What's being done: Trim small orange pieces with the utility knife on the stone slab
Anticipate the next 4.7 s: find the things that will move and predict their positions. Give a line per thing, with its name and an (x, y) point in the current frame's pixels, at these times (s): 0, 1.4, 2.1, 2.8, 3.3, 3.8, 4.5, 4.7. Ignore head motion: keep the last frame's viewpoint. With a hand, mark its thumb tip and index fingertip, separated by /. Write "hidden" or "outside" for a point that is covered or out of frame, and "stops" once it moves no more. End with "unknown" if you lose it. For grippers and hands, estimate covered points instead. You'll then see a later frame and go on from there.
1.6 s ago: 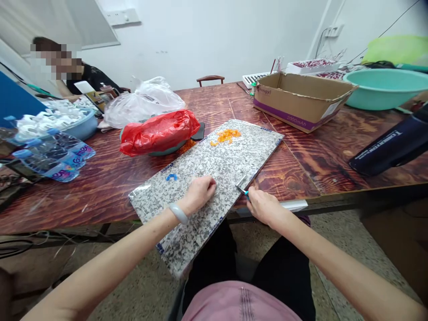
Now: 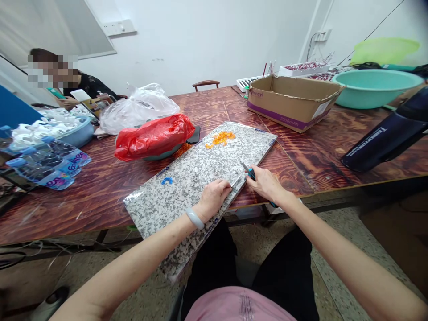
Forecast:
teal and black utility knife: (253, 175) (255, 175) (257, 176) (256, 179) (255, 179) (244, 190) (240, 191) (239, 191)
right hand: (247, 176)/(250, 175) (247, 176)/(245, 175) (248, 177)/(244, 174) (244, 179)/(242, 175) (245, 179)/(242, 176) (241, 194)/(244, 195) (241, 197)/(244, 195) (242, 197)/(244, 195)

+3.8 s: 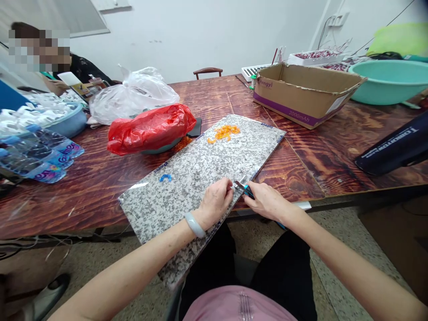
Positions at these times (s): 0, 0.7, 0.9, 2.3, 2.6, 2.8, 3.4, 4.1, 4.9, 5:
teal and black utility knife: (249, 192) (245, 192) (244, 192) (265, 180) (256, 169) (265, 164) (257, 161) (219, 146) (266, 176) (268, 178)
right hand: (247, 196)/(250, 196) (246, 199)/(249, 196) (247, 199)/(249, 196) (258, 181)/(261, 183) (253, 172)/(254, 170) (260, 167)/(260, 165) (253, 165)/(255, 162) (219, 149)/(221, 149) (260, 180)/(265, 181) (262, 182)/(268, 185)

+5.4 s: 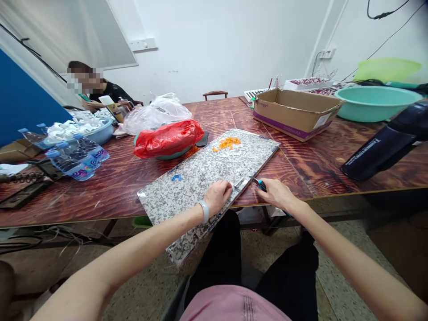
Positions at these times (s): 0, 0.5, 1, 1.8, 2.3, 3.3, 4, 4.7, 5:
teal and black utility knife: (262, 185) (257, 178) (258, 179) (257, 180) (257, 181) (258, 180) (244, 190) stops
right hand: (257, 188)/(263, 192) (251, 178)/(254, 181) (248, 179)/(246, 176) (247, 179)/(244, 173) (246, 180)/(243, 175) (248, 179)/(247, 179) (242, 193)/(246, 194) (243, 195)/(247, 194) (244, 196)/(247, 196)

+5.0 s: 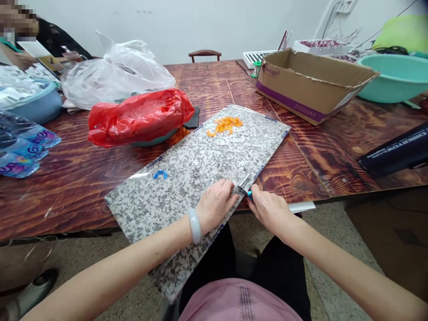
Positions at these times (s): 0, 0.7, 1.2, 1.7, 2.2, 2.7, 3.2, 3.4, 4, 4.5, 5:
teal and black utility knife: (249, 193) (254, 197) (254, 200) (272, 178) (267, 160) (270, 174) (272, 180) (272, 179) (270, 183) (272, 182) (263, 186)
left hand: (238, 195)/(235, 194) (221, 188)/(222, 190) (233, 196)/(235, 198) (240, 194)/(236, 197) (236, 195)/(237, 195) (241, 191)/(237, 195) (240, 192)/(241, 191) stops
right hand: (252, 199)/(255, 197) (256, 204)/(258, 200) (256, 208)/(259, 203) (263, 179)/(264, 179) (263, 166)/(262, 165) (265, 177)/(262, 177) (262, 181)/(256, 175) (261, 182)/(255, 174) (257, 183)/(252, 174) (259, 183)/(253, 175) (256, 189)/(257, 191)

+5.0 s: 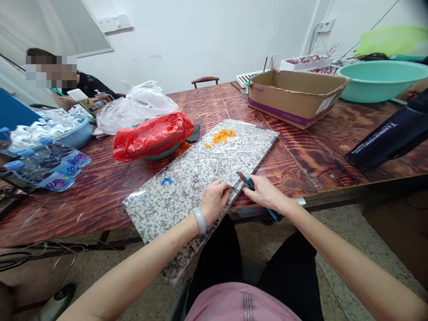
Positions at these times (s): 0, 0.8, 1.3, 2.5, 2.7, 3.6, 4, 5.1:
teal and black utility knife: (251, 185) (242, 192) (240, 190) (245, 196) (255, 183) (258, 169) (256, 177) (257, 180)
right hand: (245, 187)/(246, 189) (243, 199)/(245, 196) (244, 196)/(245, 194) (248, 205)/(250, 201) (251, 187)/(253, 189) (253, 171)/(253, 171) (248, 180)/(244, 176) (248, 182)/(242, 174)

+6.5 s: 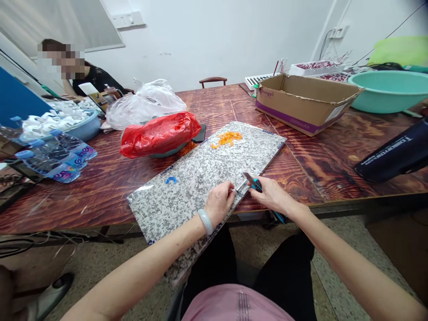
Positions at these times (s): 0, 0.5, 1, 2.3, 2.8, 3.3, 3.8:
teal and black utility knife: (258, 185) (248, 196) (246, 195) (247, 199) (248, 199) (258, 176) (257, 171)
right hand: (251, 189)/(251, 189) (248, 201)/(250, 201) (249, 202)/(251, 198) (251, 206)/(253, 203) (250, 208)/(252, 204) (254, 180)/(255, 181) (253, 175)/(255, 175)

